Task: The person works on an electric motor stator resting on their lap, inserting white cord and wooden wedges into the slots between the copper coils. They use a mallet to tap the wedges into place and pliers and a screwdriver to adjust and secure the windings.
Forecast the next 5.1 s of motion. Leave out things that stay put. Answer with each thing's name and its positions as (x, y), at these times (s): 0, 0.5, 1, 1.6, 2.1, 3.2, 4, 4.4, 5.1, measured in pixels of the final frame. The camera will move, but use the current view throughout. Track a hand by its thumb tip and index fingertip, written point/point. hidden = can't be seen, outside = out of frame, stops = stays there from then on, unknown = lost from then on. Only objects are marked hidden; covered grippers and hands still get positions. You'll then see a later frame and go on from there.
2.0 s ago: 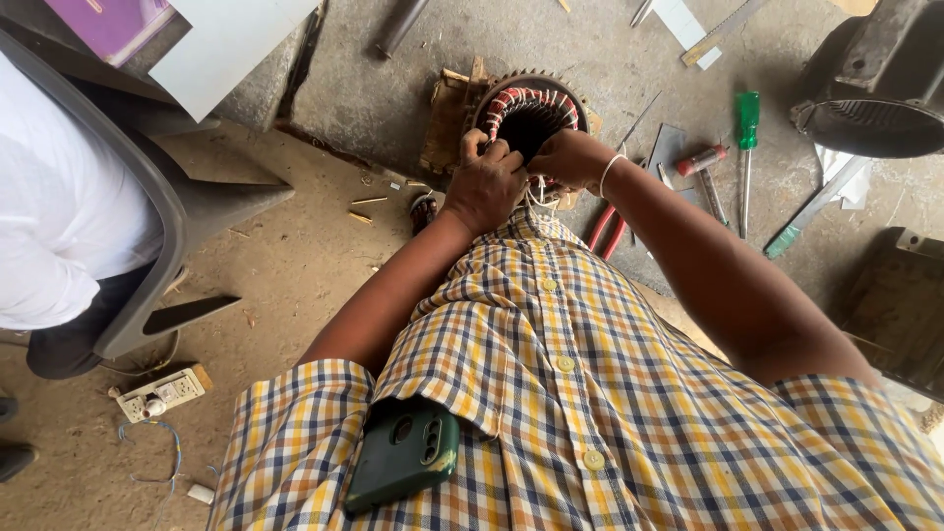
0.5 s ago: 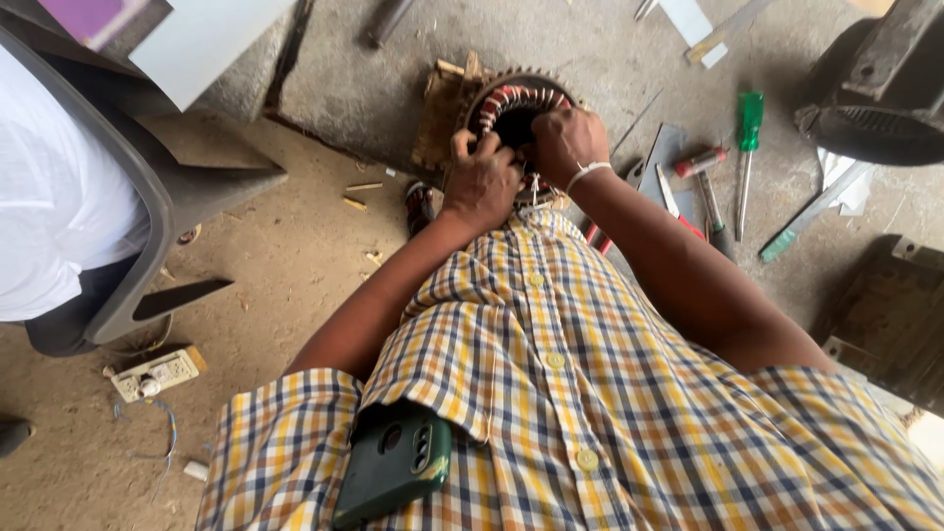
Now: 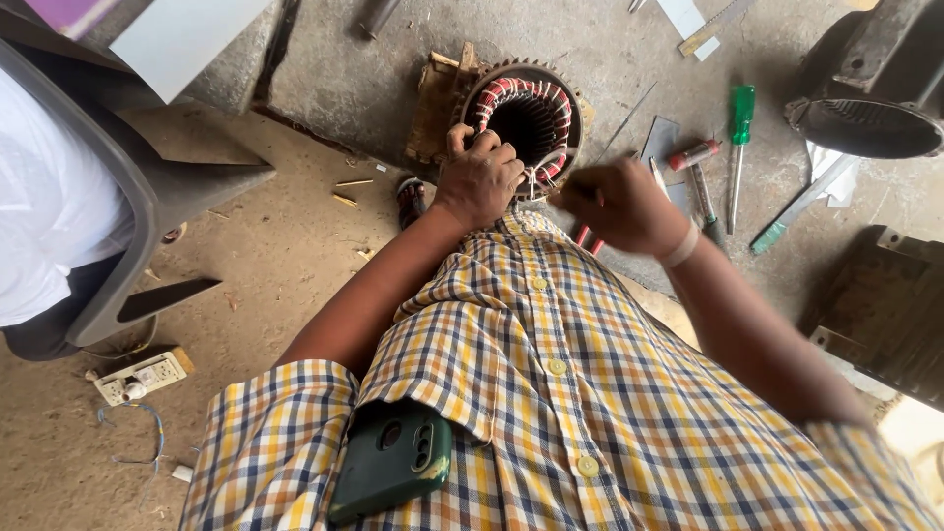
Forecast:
white binding cord: (543, 171) (536, 216) (522, 218) (532, 184) (534, 192) (535, 179) (569, 160) (530, 183) (531, 171)
right hand: (560, 201)/(572, 216) (567, 298)/(554, 298) (529, 266)/(523, 263) (530, 193)/(537, 190) (543, 207)/(533, 213) (535, 167)/(540, 165) (620, 102)/(623, 95) (536, 154)/(529, 152) (546, 142)/(536, 139)

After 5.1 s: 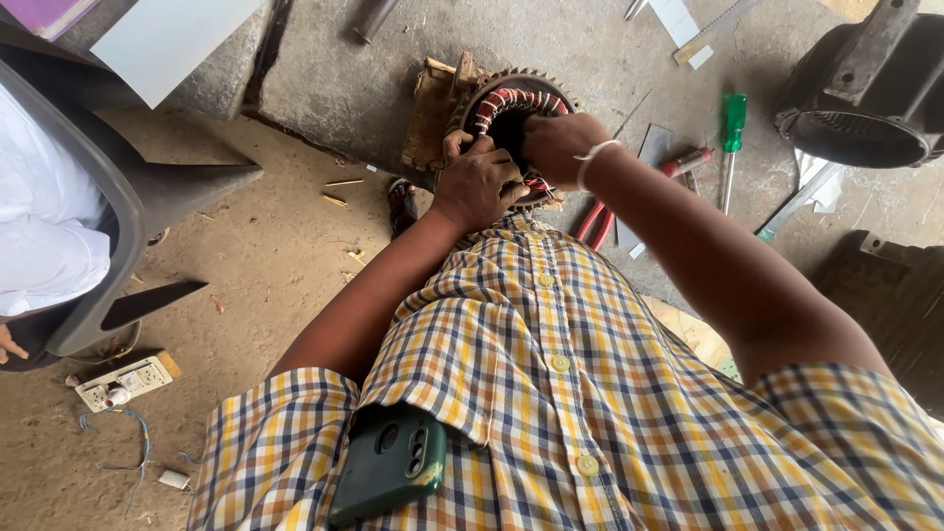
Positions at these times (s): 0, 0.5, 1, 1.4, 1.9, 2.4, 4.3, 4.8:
white binding cord: (528, 180) (528, 183) (536, 197) (546, 169) (561, 211) (566, 206) (579, 97) (551, 115)
left hand: (526, 189)/(512, 186) (517, 183)/(514, 181) (523, 192)/(515, 186) (530, 191)/(521, 182) (533, 190)/(527, 187) (526, 189)/(526, 189) (541, 192)/(526, 186) (545, 192)/(528, 186)
right hand: (543, 151)/(532, 147) (523, 145)/(537, 135) (523, 148)/(528, 147) (550, 173)/(561, 185) (621, 259)/(613, 265) (621, 255)/(604, 253) unknown

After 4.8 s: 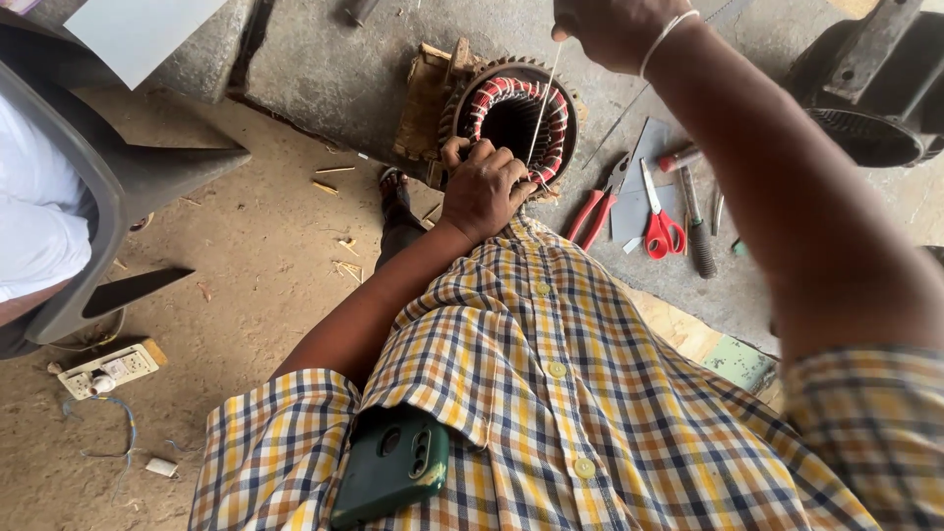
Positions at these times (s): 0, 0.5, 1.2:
white binding cord: (543, 106) (547, 92) (540, 74)
small red-headed mallet: (692, 204) (692, 204) (699, 172)
left hand: (536, 184)/(519, 178) (534, 145)/(523, 140) (517, 139)/(489, 127)
right hand: (557, 29)/(545, 32) (665, 58)/(676, 55) (694, 184)/(700, 181)

